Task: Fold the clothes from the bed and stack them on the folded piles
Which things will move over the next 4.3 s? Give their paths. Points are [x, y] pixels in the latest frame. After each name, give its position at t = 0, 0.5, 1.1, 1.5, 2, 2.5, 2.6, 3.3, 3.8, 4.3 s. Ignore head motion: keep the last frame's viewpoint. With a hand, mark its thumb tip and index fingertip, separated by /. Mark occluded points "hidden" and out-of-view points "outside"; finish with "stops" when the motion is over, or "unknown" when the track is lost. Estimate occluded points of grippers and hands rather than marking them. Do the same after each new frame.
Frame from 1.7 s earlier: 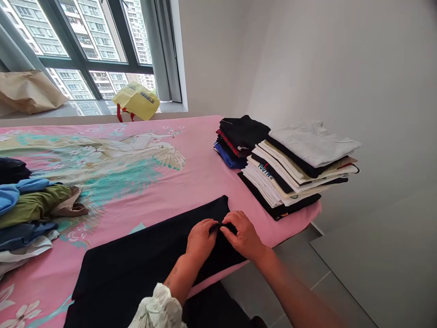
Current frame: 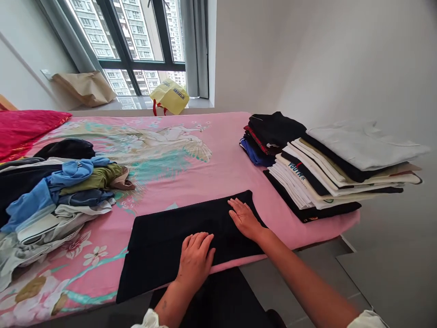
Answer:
black T-shirt with red heart print: [195, 237] [193, 241] [193, 240] [191, 240] [201, 237] [202, 241] [200, 242] [195, 244] [197, 240] [228, 229]
left hand: [211, 248]/[214, 236] [221, 236]/[220, 236] [223, 232]/[228, 227] [221, 238]/[224, 229] [196, 244]/[196, 229] [134, 249]/[129, 263] [138, 244]/[134, 259] [137, 243]/[138, 251] [138, 242]/[141, 243] [203, 209]/[196, 199]
right hand: [231, 212]/[227, 203] [239, 225]/[232, 223] [241, 220]/[234, 218] [239, 225]/[234, 226] [230, 215]/[234, 202] [231, 213]/[235, 202] [226, 216]/[227, 205] [182, 239]/[191, 217] [210, 232]/[211, 216] [272, 272]/[264, 259]

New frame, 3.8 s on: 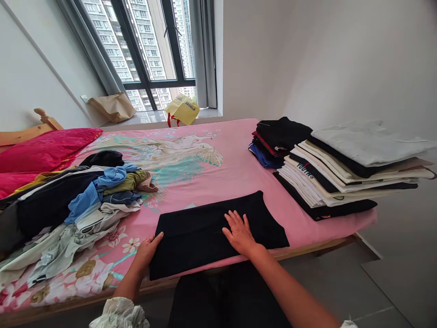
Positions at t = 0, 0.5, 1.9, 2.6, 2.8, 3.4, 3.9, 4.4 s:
black T-shirt with red heart print: [215, 232] [240, 223] [248, 216] [248, 217] [251, 222] [250, 223] [248, 224] [246, 228]
left hand: [165, 233]/[168, 234] [220, 203]/[213, 196] [274, 217]/[262, 197] [284, 233]/[273, 211] [253, 215]/[253, 203] [225, 212]/[225, 200] [210, 208]/[210, 209] [231, 253]/[226, 258]
right hand: [226, 225]/[227, 212] [285, 259]/[277, 248] [294, 291]/[285, 289] [295, 283]/[286, 276] [289, 262]/[278, 256] [221, 252]/[221, 229] [225, 262]/[220, 237] [226, 217]/[217, 202]

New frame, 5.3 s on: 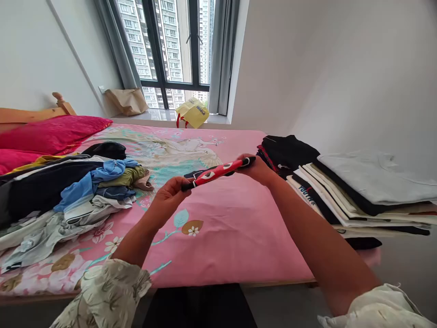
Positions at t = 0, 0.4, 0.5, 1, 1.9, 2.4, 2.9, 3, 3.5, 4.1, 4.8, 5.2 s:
black T-shirt with red heart print: [217, 171] [209, 228] [209, 228] [208, 229] [209, 240] [208, 235] [206, 237] [206, 236] [211, 236] stops
left hand: [191, 191]/[187, 187] [171, 273]/[181, 261] [173, 274]/[179, 262] [185, 259]/[180, 266] [182, 270]/[183, 264] [197, 256]/[196, 237] [179, 223]/[180, 224] [180, 219]/[181, 225] [190, 212]/[186, 217] [185, 232]/[182, 238] [182, 230]/[181, 238] [183, 221]/[181, 227]
right hand: [234, 172]/[234, 166] [244, 243]/[237, 234] [245, 248]/[241, 240] [234, 247]/[239, 251] [243, 253]/[239, 248] [222, 253]/[221, 236] [215, 246]/[216, 230] [212, 248]/[212, 232] [234, 222]/[234, 218] [233, 223]/[235, 230] stops

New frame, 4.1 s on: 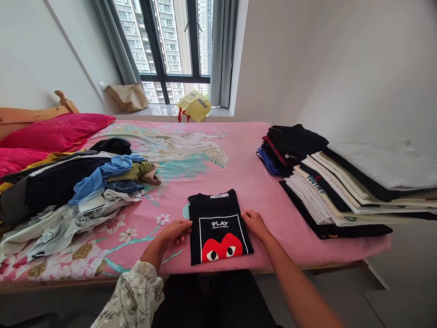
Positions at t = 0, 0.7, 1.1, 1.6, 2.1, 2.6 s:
left hand: [195, 222]/[192, 228] [191, 220]/[190, 228] [192, 213]/[190, 218] [191, 208]/[190, 215] [194, 220]/[191, 228] [195, 233]/[190, 240]

